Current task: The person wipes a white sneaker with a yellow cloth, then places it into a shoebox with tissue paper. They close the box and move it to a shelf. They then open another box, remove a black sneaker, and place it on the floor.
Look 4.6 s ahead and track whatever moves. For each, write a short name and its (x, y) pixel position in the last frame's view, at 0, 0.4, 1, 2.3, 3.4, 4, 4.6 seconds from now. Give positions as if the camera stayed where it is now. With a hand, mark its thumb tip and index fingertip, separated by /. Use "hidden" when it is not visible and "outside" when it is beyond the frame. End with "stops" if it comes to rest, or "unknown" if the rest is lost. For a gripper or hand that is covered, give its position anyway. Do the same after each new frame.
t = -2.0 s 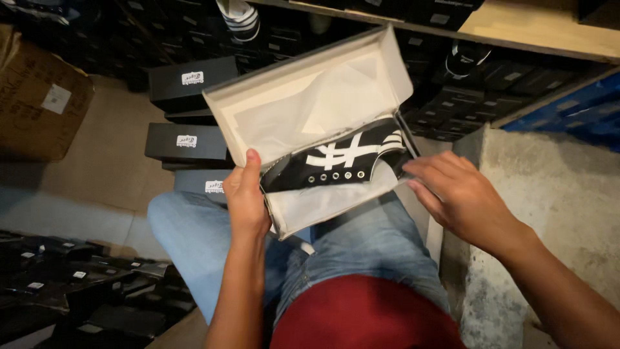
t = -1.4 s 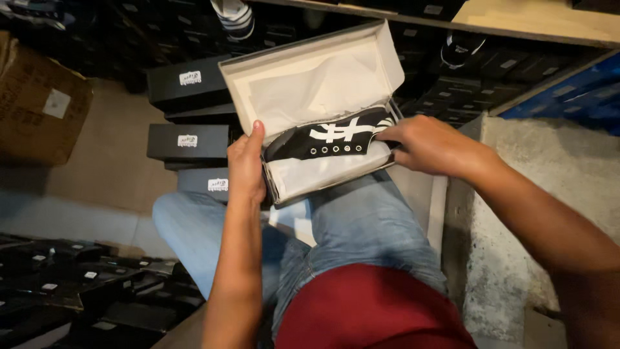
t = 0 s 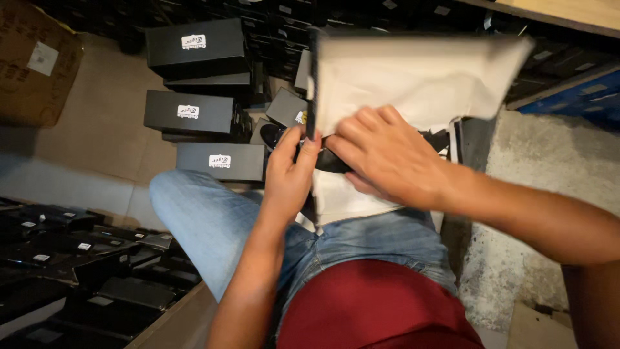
black shoebox with white interior: (392, 126) (363, 118) (352, 114) (160, 82) (194, 80) (242, 92) (196, 80)
black sneaker with white stripes: (378, 155) (370, 114) (417, 75) outside (323, 63) (294, 48) (294, 48)
white tissue paper: (373, 116) (349, 141) (350, 130) (170, 100) (208, 92) (258, 103) (267, 124)
left hand: (315, 141)/(321, 144) (286, 141)/(306, 140) (280, 148)/(299, 148) (146, 143)/(158, 126) (165, 133)/(181, 135) (213, 129)/(212, 129) (174, 140)/(180, 138)
right hand: (350, 179)/(336, 147) (373, 129)/(352, 93) (465, 72)/(452, 12) outside (354, 54)/(381, 76) (271, 105)/(275, 81) (306, 143)/(292, 129)

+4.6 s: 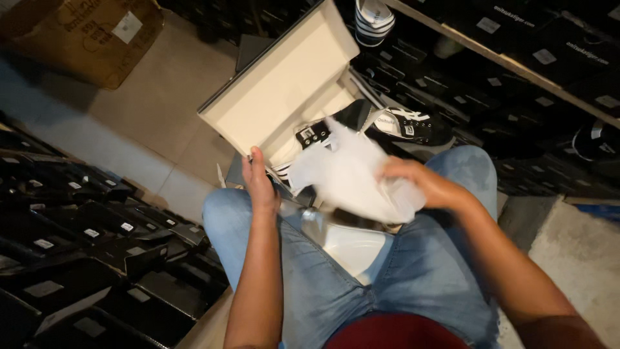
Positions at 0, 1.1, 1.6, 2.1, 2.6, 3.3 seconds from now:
black shoebox with white interior: (289, 107) (303, 119) (330, 139) (338, 136) (278, 125) (266, 118)
black sneaker with white stripes: (325, 131) (333, 160) (335, 182) (349, 173) (466, 59) (400, 103)
white tissue paper: (354, 174) (336, 213) (320, 218) (324, 218) (314, 205) (303, 183)
left hand: (252, 160)/(254, 156) (258, 147)/(284, 151) (284, 152)/(278, 152) (289, 154)/(296, 158) (240, 163)/(255, 158) (223, 155)/(242, 156)
right hand: (390, 206)/(378, 187) (382, 167)/(368, 143) (344, 184)/(338, 170) (325, 175)/(325, 163) (513, 68)/(525, 34) (376, 120)/(373, 100)

